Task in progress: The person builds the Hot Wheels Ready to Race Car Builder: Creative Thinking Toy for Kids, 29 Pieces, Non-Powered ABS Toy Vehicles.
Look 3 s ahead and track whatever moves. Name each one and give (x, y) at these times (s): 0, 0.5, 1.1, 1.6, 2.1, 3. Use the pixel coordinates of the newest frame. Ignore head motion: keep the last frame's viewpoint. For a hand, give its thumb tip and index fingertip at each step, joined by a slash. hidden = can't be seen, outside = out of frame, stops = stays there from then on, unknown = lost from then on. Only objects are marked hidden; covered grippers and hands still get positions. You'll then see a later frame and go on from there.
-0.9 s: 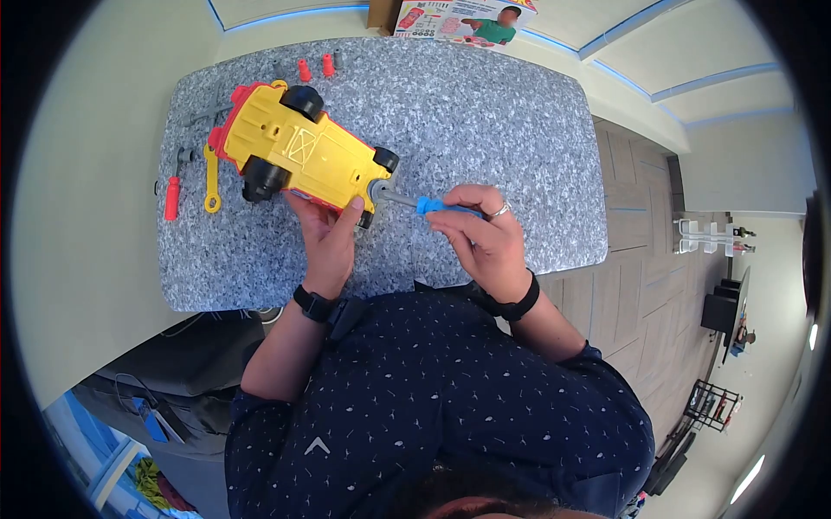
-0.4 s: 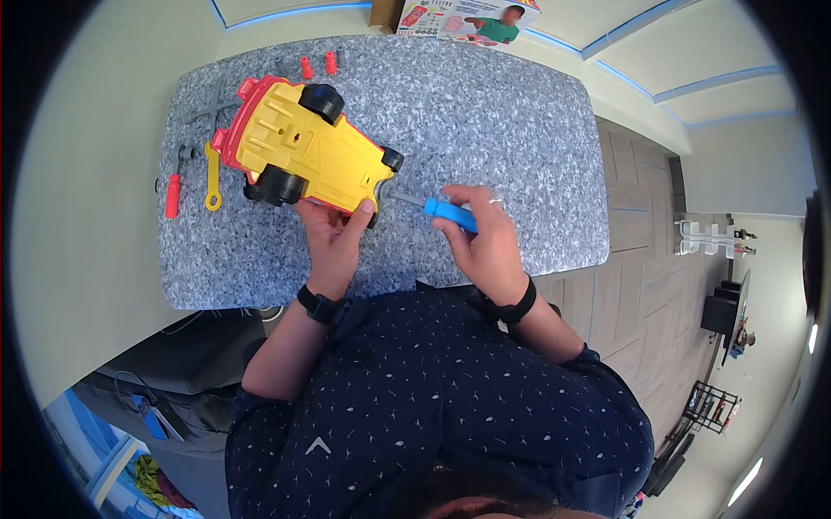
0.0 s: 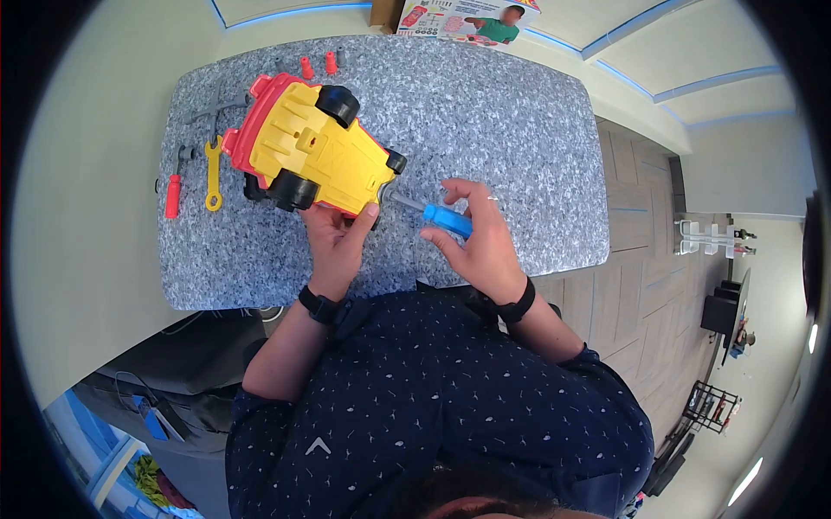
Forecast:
red and yellow toy car: (312, 148) (315, 149) (388, 153) (401, 143) (402, 120) (402, 120)
blue-handled toy screwdriver: (432, 213) (432, 214) (491, 199) (498, 159) (502, 131) (491, 149)
left hand: (371, 210)/(330, 176) (372, 212)/(340, 179) (380, 212)/(333, 153) (368, 182)/(373, 132) (372, 154)/(372, 103) (278, 195)/(242, 158)
right hand: (432, 219)/(448, 185) (431, 219)/(446, 197) (465, 201)/(463, 186) (474, 151)/(468, 154) (488, 125)/(486, 123) (484, 135)/(497, 130)

